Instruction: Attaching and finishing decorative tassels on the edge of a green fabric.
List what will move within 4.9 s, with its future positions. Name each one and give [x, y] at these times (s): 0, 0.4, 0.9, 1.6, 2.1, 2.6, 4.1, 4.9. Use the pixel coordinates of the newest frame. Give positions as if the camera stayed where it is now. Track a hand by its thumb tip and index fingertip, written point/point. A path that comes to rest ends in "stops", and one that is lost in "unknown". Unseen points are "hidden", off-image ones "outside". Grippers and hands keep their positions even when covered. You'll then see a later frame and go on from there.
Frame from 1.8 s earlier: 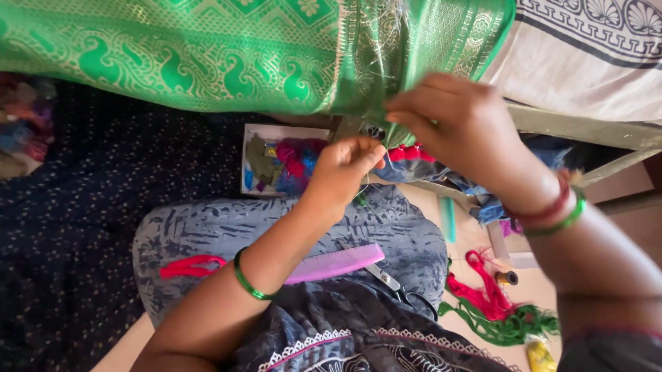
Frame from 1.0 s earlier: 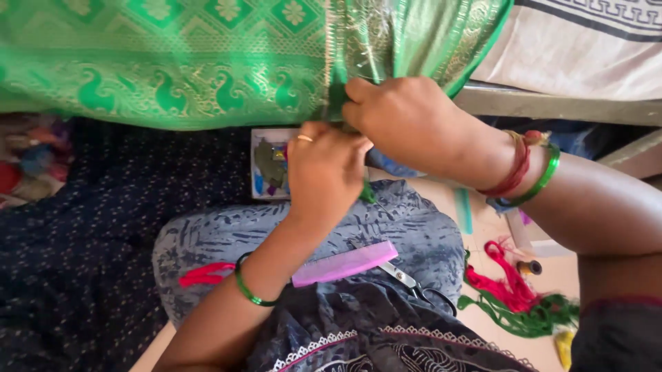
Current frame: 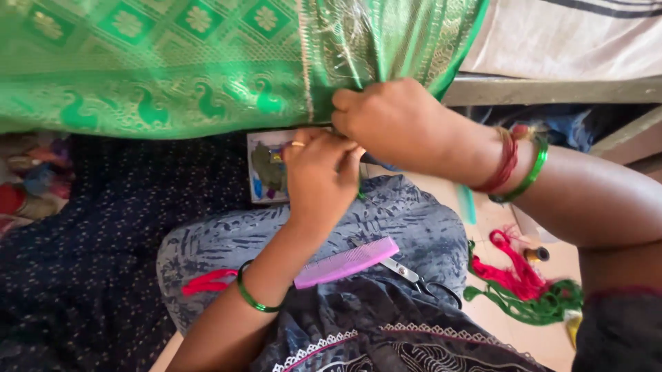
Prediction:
green fabric with gold pattern: [279, 64] [272, 64] [271, 69] [274, 64] [264, 71] [263, 63] [263, 69] [256, 62]
green thread bundle with needle: [361, 188] [373, 166] [370, 182] [377, 171] [364, 170] [367, 164] [374, 175] [367, 178]
left hand: [364, 150]/[359, 144] [389, 146]/[393, 145] [374, 150]/[368, 147] [375, 152]/[369, 145] [387, 159]/[380, 155] [381, 157]/[378, 149] [363, 144]/[364, 140] [388, 170]/[385, 160]
right hand: [360, 134]/[356, 129] [401, 136]/[400, 131] [386, 146]/[380, 146] [393, 142]/[391, 141] [391, 143]/[398, 140] [404, 148]/[391, 134] [386, 147]/[384, 134] [391, 153]/[395, 148]

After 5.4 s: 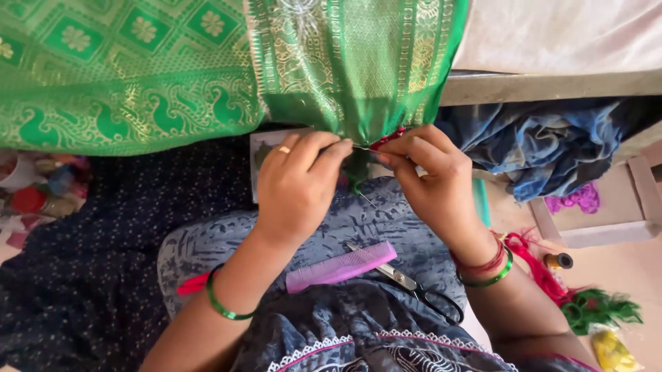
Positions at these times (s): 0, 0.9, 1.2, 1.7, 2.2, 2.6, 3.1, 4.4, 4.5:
black-handled scissors: [413, 285] [413, 285] [413, 285] [413, 285] [413, 285] [413, 285] [413, 285] [430, 310] [434, 308]
thin gold thread: [361, 147] [353, 152] [355, 150] [360, 145] [358, 150] [357, 155] [355, 160] [346, 127] [352, 127]
left hand: [341, 159]/[350, 143] [338, 139]/[326, 145] [350, 147]/[351, 149] [353, 152]/[351, 150] [353, 157]/[342, 154] [365, 172]/[360, 165] [338, 139]/[330, 145] [341, 138]/[339, 137] [347, 141]/[343, 142]
right hand: [386, 155]/[385, 148] [386, 166]/[362, 160] [386, 167]/[371, 155] [373, 149]/[365, 117] [366, 155]/[359, 147] [376, 162]/[376, 155] [377, 156]/[386, 155] [455, 345]/[448, 325] [457, 340]/[451, 323]

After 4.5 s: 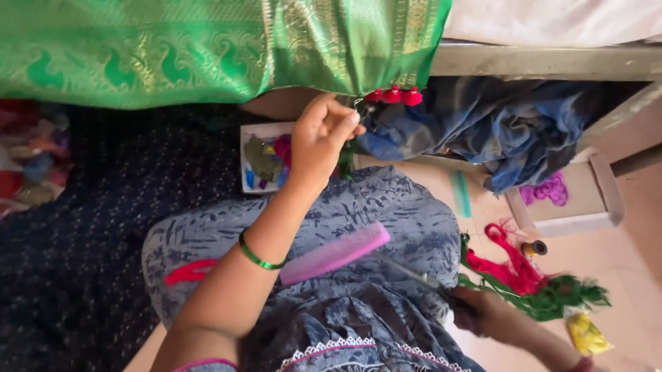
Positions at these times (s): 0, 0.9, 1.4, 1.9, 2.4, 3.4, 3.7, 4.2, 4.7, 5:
green fabric with gold pattern: [246, 41] [246, 41] [246, 41] [246, 41] [246, 41] [250, 21] [249, 22] [250, 40] [250, 50] [250, 50]
black-handled scissors: [434, 286] [429, 184] [431, 189] [437, 189] [442, 203] [534, 4] [534, 7] [557, 27] [489, 190] [478, 151]
pink comb: [335, 254] [335, 254] [335, 254] [324, 223] [336, 251] stops
green thread bundle with needle: [346, 157] [346, 157] [346, 157] [346, 157] [346, 157] [346, 157] [346, 157] [344, 131] [346, 126] [346, 120]
thin gold thread: [357, 103] [343, 113] hidden hidden hidden hidden hidden hidden hidden hidden
left hand: [351, 117]/[347, 118] [332, 125]/[328, 127] [317, 117]/[325, 126] [325, 230]/[322, 209] [268, 115]/[269, 121] [303, 92]/[301, 102] [312, 93]/[323, 94] [362, 101]/[365, 90] [352, 139]/[347, 136] [360, 106]/[368, 102]
right hand: [455, 317]/[449, 301] [453, 228]/[463, 230] [449, 240]/[458, 231] [456, 229]/[461, 223] [467, 241]/[468, 218] [468, 57]/[491, 58] [471, 49]/[501, 55] [500, 71]/[529, 70] [505, 238]/[522, 205] [495, 202]/[513, 166]

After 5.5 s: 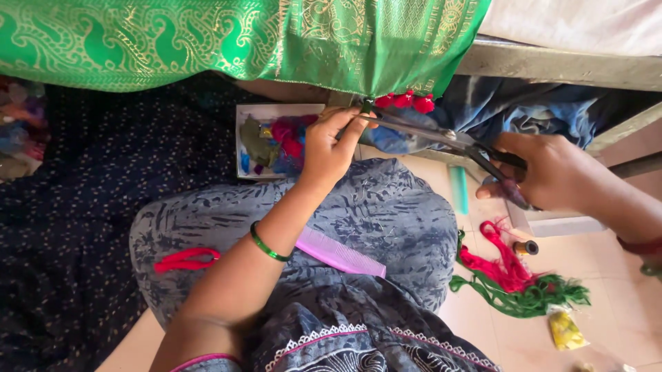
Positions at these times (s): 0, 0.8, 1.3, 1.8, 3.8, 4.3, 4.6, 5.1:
black-handled scissors: [460, 142] [432, 131] [436, 204] [418, 266] stops
green thread bundle with needle: [352, 124] [343, 132] [316, 191] [301, 225] hidden [568, 199] [522, 218] [409, 212]
left hand: [363, 116]/[370, 113] [361, 121]/[366, 120] [315, 179]/[323, 186] [274, 299]/[284, 304] [391, 206]/[393, 217] [340, 166]/[358, 182] [265, 132]/[266, 127] [412, 217]/[430, 192]
right hand: [485, 191]/[499, 155] [446, 184]/[481, 158] [461, 238]/[463, 216] [401, 208]/[398, 207] unknown

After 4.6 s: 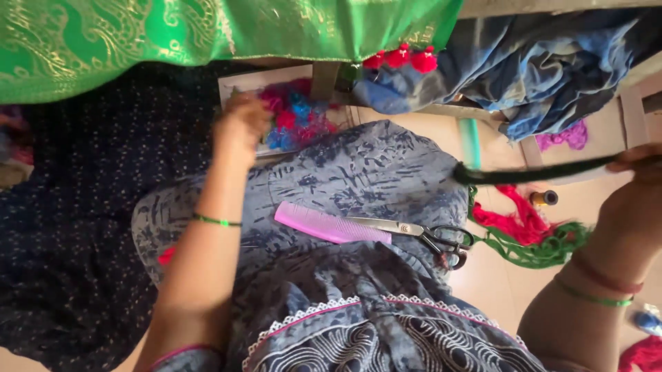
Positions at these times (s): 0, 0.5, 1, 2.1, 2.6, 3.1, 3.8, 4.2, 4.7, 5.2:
green fabric with gold pattern: [212, 26] [212, 26] [212, 26] outside [231, 1] [224, 8] [226, 9] [228, 7] [225, 7] outside
green thread bundle with needle: [533, 174] [396, 178] [596, 171] [447, 183] [387, 162] [394, 167] [384, 154] [385, 151] [387, 148] [389, 143]
left hand: [250, 104]/[251, 98] [407, 183]/[426, 154] [336, 142]/[327, 107] [378, 89]/[387, 89] [346, 89]/[357, 93] [354, 122]/[356, 111] [362, 121]/[367, 116] [367, 78]/[375, 79] [377, 87]/[374, 76] [370, 104]/[377, 107]
right hand: outside/[643, 165] [574, 140]/[497, 137] outside/[647, 118] [416, 170]/[411, 164] [413, 141]/[406, 136] [380, 128]/[370, 128] [383, 112]/[371, 118] [365, 133]/[360, 141] [373, 147]/[361, 148] [435, 120]/[442, 118]

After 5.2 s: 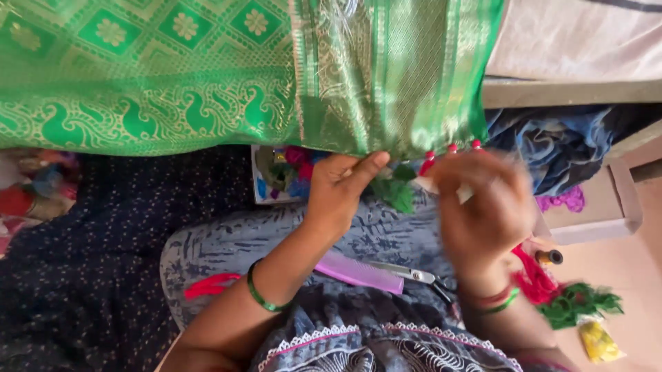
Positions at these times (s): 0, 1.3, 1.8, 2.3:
green fabric with gold pattern: [277, 74] [286, 75] [283, 74] [263, 99]
green thread bundle with needle: [395, 189] [421, 103] [453, 79] hidden
left hand: [379, 157]/[384, 159] [373, 136]/[390, 146] [367, 128]/[386, 136] [359, 152]/[372, 153]

